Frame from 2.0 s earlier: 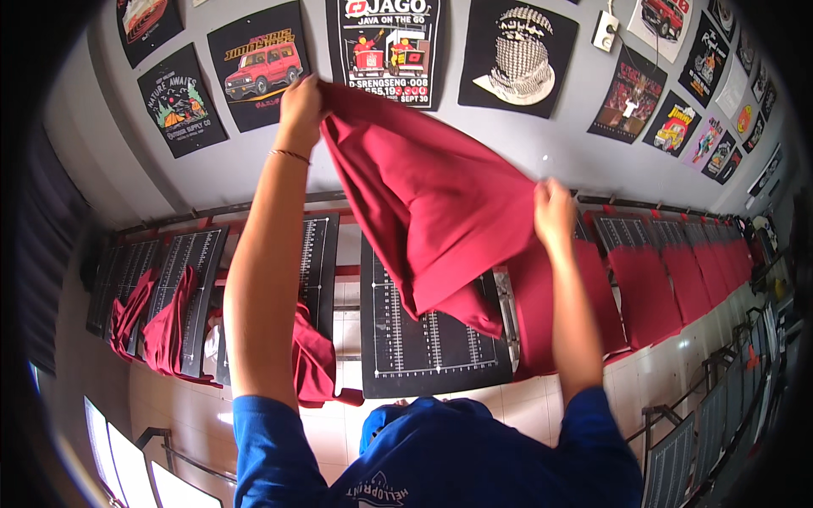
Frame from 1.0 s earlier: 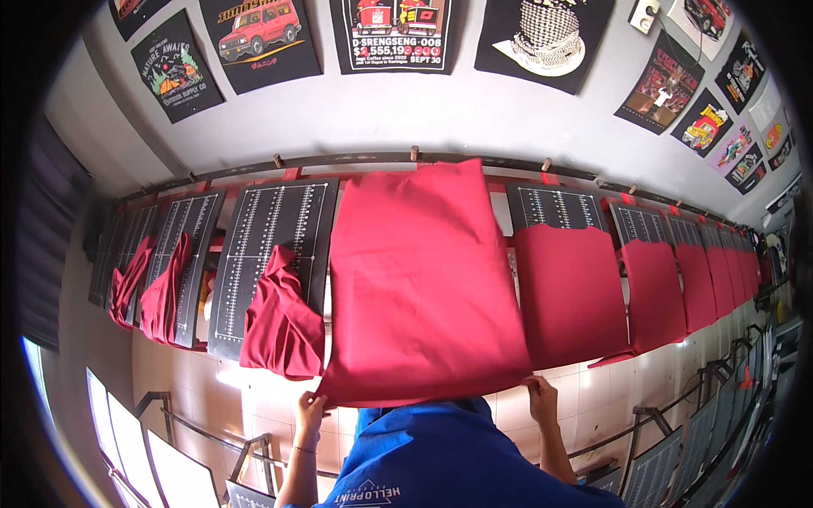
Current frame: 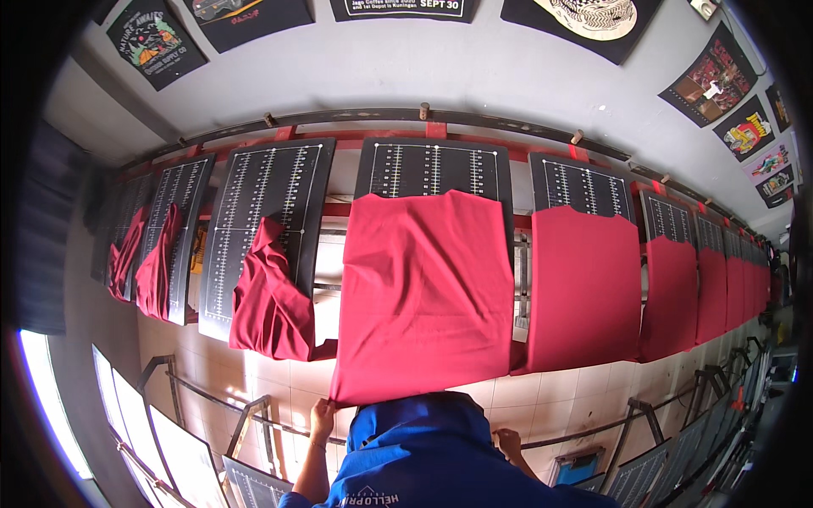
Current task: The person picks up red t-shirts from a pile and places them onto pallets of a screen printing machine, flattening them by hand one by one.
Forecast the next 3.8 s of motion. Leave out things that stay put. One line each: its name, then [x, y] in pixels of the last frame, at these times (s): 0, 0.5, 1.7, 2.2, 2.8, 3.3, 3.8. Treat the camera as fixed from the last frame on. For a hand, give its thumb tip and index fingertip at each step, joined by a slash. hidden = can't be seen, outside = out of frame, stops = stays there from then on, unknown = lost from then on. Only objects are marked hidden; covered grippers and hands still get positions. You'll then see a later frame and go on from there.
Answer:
left hand: [332, 401]/[334, 404] [341, 349]/[360, 356] [346, 233]/[354, 234] [343, 226]/[343, 233] [351, 200]/[349, 208] stops
right hand: [497, 425]/[496, 424] [518, 371]/[505, 372] [516, 248]/[524, 239] [524, 244]/[524, 246] [523, 213]/[525, 219] stops

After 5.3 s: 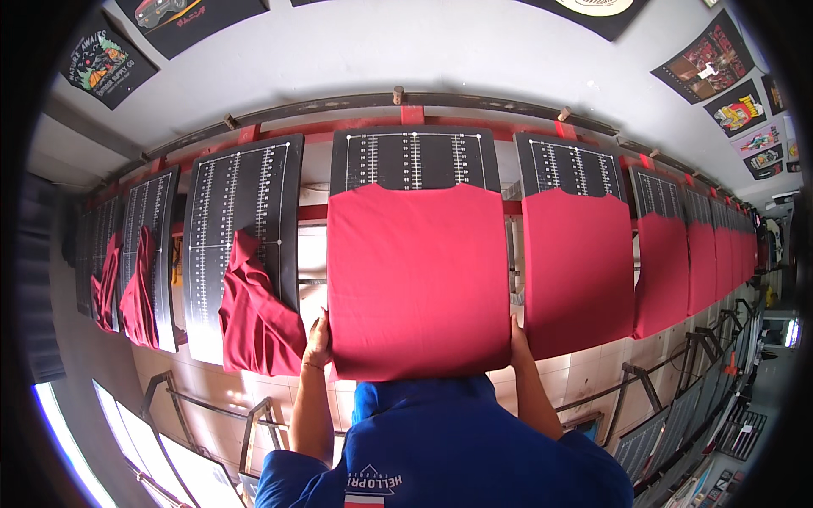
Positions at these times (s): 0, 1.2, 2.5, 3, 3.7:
left hand: [318, 307]/[343, 308] [309, 357]/[307, 361] [319, 200]/[319, 206] [319, 265]/[339, 270] [313, 372]/[331, 377]
right hand: [512, 313]/[490, 315] [523, 367]/[520, 369] [508, 203]/[506, 203] [444, 288]/[442, 259] [396, 222]/[408, 193]

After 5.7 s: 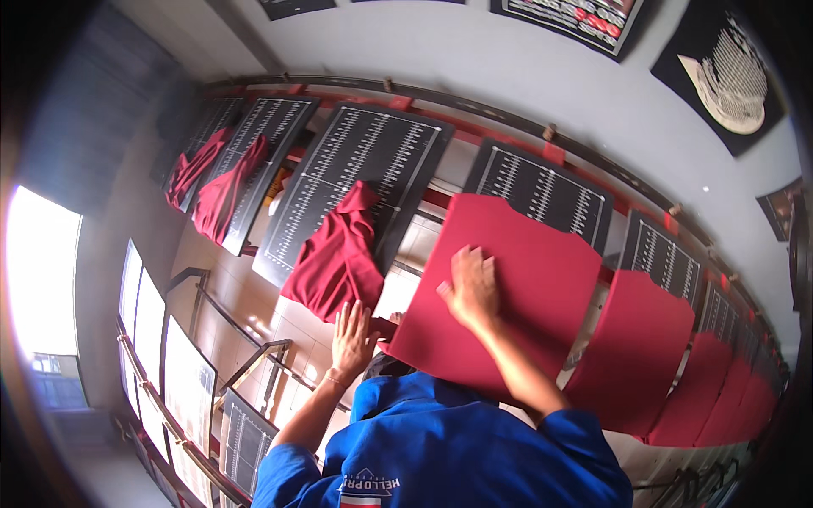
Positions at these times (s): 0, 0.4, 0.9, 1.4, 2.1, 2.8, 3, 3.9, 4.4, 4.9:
red t-shirt: [338, 260] [348, 262] [341, 218] [275, 246] [244, 156] [350, 235] [355, 238] [338, 230] stops
left hand: [378, 334]/[370, 307] [306, 250]/[303, 250] [284, 180]/[312, 185] [212, 224]/[231, 220] [170, 142]/[185, 127] [256, 278]/[260, 277] [257, 288]/[260, 287] [321, 170]/[322, 159] [342, 147]/[336, 147] [345, 147]/[339, 146]
right hand: [445, 287]/[463, 256] [373, 277]/[380, 274] [414, 260]/[399, 261] [346, 375]/[371, 297] [393, 175]/[468, 120] [400, 339]/[403, 337] [399, 351]/[402, 351] [410, 194]/[421, 178] [416, 170]/[421, 172] [417, 167]/[423, 170]

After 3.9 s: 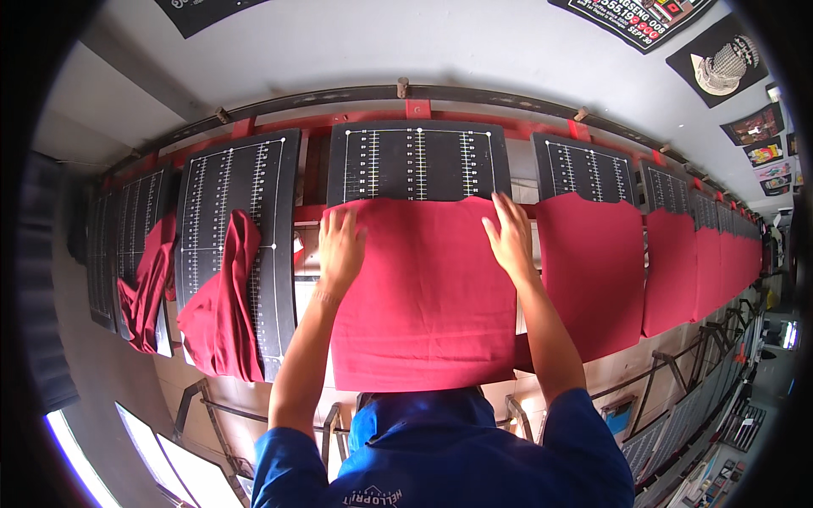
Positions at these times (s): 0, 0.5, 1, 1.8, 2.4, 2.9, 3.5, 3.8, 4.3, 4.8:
red t-shirt: [423, 295] [424, 279] [420, 273] [421, 285] [422, 293] [424, 295] [423, 296] [420, 292] [406, 288] [417, 285]
left hand: [362, 233]/[357, 217] [370, 192]/[359, 194] [371, 189]/[360, 190] [326, 239]/[315, 225] [329, 346]/[346, 343] [325, 355]/[341, 349] [330, 345]/[345, 345] [325, 302]/[343, 300] [325, 324]/[335, 328] [315, 348]/[330, 340]
right hand: [490, 222]/[497, 201] [482, 193]/[486, 193] [480, 189]/[485, 189] [528, 229]/[537, 218] [522, 336]/[500, 338] [526, 347]/[508, 341] [480, 348]/[490, 326] [442, 250]/[443, 217] [371, 243]/[369, 206] [343, 358]/[326, 324]

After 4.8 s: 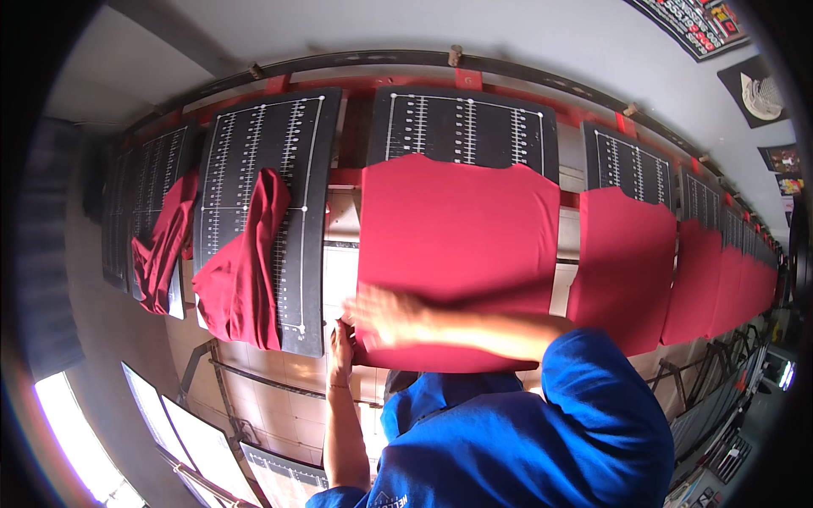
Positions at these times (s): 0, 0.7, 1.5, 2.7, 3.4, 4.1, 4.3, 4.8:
red t-shirt: [241, 273] [241, 273] [241, 273] [164, 318] [154, 300] [194, 241] [187, 254] [160, 139]
red t-shirt: [161, 248] [161, 248] [161, 248] [161, 248] [161, 248] [157, 246] [144, 250] [144, 250]
left hand: [336, 319]/[351, 311] [481, 218]/[462, 183] [266, 355]/[261, 352] [108, 281]/[115, 267] [95, 301]/[95, 292] [151, 242]/[145, 240] [165, 277]/[156, 263] [90, 201]/[89, 192]
right hand: [365, 332]/[350, 295] [511, 332]/[511, 302] [339, 363]/[331, 351] [267, 350]/[269, 319] [322, 368]/[354, 320] [222, 302]/[221, 303] [205, 294]/[196, 295] outside

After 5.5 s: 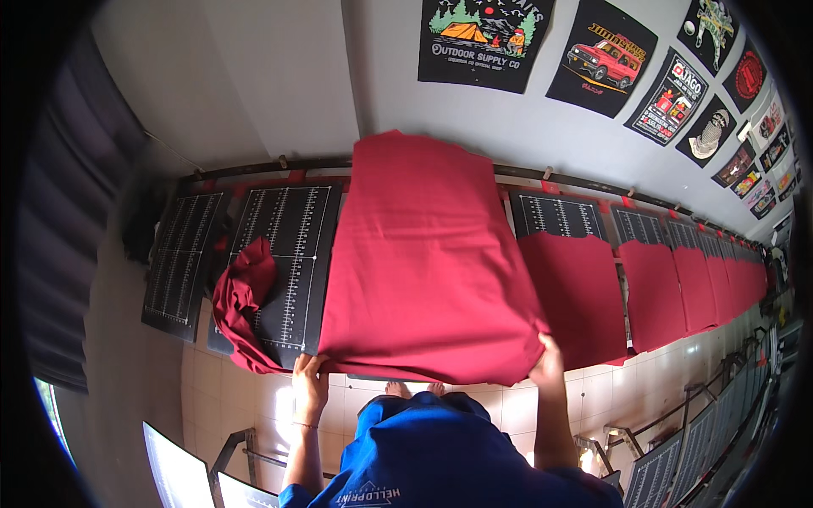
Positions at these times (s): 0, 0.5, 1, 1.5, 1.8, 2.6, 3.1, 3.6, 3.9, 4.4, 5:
red t-shirt: [426, 267] [427, 291] [425, 316] [427, 320] [426, 306] [425, 297] [424, 297] [425, 299] [425, 309] stops
left hand: [324, 370]/[326, 360] [346, 357]/[350, 358] [332, 400]/[334, 406] [339, 394]/[338, 397] [381, 269]/[379, 256] [390, 226]/[384, 227] [393, 225]/[385, 225] [390, 246]/[382, 225] [349, 303]/[353, 304] [339, 334]/[353, 337] [340, 330]/[339, 336]
right hand: [543, 335]/[534, 322] [509, 355]/[497, 355] [513, 397]/[511, 398] [512, 388]/[515, 382] [474, 261]/[482, 243] [470, 230]/[474, 231] [469, 228]/[474, 229] [467, 246]/[477, 227] [510, 296]/[507, 295] [511, 346]/[495, 350] [518, 354]/[516, 352]

